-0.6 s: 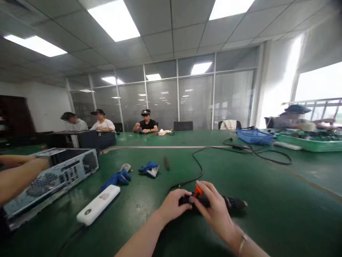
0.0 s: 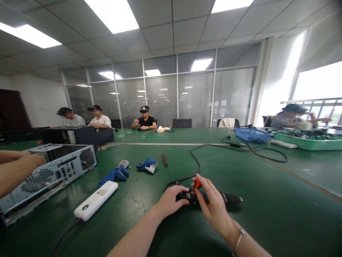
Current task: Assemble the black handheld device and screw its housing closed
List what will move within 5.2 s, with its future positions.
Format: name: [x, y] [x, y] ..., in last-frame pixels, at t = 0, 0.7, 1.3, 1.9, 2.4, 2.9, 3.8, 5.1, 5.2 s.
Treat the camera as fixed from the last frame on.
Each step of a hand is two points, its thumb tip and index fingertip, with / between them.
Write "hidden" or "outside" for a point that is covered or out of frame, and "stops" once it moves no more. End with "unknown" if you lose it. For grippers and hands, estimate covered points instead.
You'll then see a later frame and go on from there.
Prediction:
orange-handled screwdriver: [197, 185] [201, 182] [193, 178] [193, 174] [192, 176] [194, 177] [194, 175] [192, 177] [195, 179]
right hand: [199, 191]/[196, 176] [199, 189]/[202, 172] [193, 182]/[193, 166] [194, 179]/[192, 163] [193, 180]/[191, 165] [192, 181]/[190, 168] [194, 181]/[192, 165] [193, 184]/[193, 167] [193, 187]/[197, 172]

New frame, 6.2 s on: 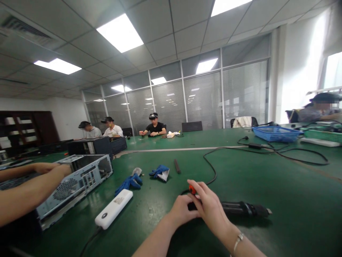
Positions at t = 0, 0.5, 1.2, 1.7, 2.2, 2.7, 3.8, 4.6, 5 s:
right hand: [193, 194]/[186, 180] [196, 197]/[188, 180] [195, 199]/[188, 185] [195, 199]/[188, 183] [193, 200]/[186, 185] [194, 200]/[184, 187] [194, 200]/[186, 186] stops

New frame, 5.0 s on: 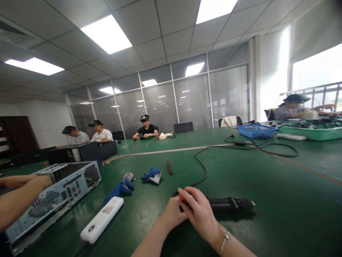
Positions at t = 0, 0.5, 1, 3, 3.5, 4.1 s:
left hand: [191, 210]/[195, 205] [191, 211]/[194, 209] [190, 211]/[192, 212] [191, 212]/[193, 208] [191, 212]/[192, 211] [194, 215]/[194, 209]
right hand: [185, 202]/[178, 190] [187, 201]/[178, 189] [187, 202]/[180, 187] [186, 202]/[178, 188] [187, 201]/[181, 186] [190, 201]/[187, 188]

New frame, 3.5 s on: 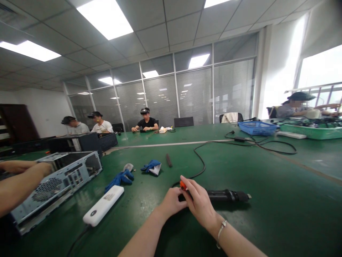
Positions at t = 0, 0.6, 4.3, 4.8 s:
black corded electric driver: [214, 196] [215, 199] [337, 187] [337, 184]
black housing cover: [212, 194] [214, 196] [331, 181] [329, 178]
left hand: [188, 203]/[189, 201] [191, 205]/[192, 199] [183, 196]/[185, 192] [183, 196]/[185, 191]
right hand: [186, 192]/[180, 178] [189, 192]/[187, 179] [331, 181]/[335, 193] [336, 181]/[339, 188]

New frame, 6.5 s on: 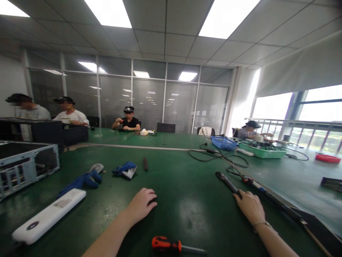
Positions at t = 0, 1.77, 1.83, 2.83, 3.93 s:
black corded electric driver: [271, 198] hidden [258, 194] [179, 194] [177, 194]
black housing cover: [231, 186] [174, 211] [174, 212] [176, 213] [175, 191]
left hand: [156, 204]/[159, 198] [160, 218]/[163, 207] [160, 219]/[163, 207] [162, 224]/[164, 207] [159, 198]/[165, 185]

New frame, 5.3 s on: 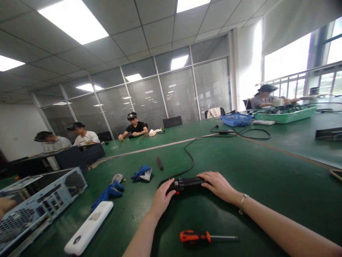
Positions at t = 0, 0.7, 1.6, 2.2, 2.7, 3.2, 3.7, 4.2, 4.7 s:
orange-handled screwdriver: [205, 237] [205, 237] [190, 168] [186, 187] [182, 190] [185, 182] [181, 189] [181, 194] [179, 190]
black corded electric driver: [192, 186] [191, 187] [196, 192] [199, 195] stops
black housing cover: [189, 183] [188, 185] [190, 192] [191, 195] stops
left hand: [174, 191]/[175, 180] [176, 194]/[176, 182] [179, 204]/[179, 191] [180, 206]/[180, 192] [182, 205]/[180, 193] [184, 204]/[186, 196] stops
right hand: [202, 184]/[197, 177] [200, 186]/[198, 180] [186, 182]/[184, 167] [185, 194]/[179, 180] [184, 197]/[176, 182] [185, 191]/[180, 174] [185, 194]/[176, 178] [182, 197]/[172, 186] [183, 198]/[172, 186]

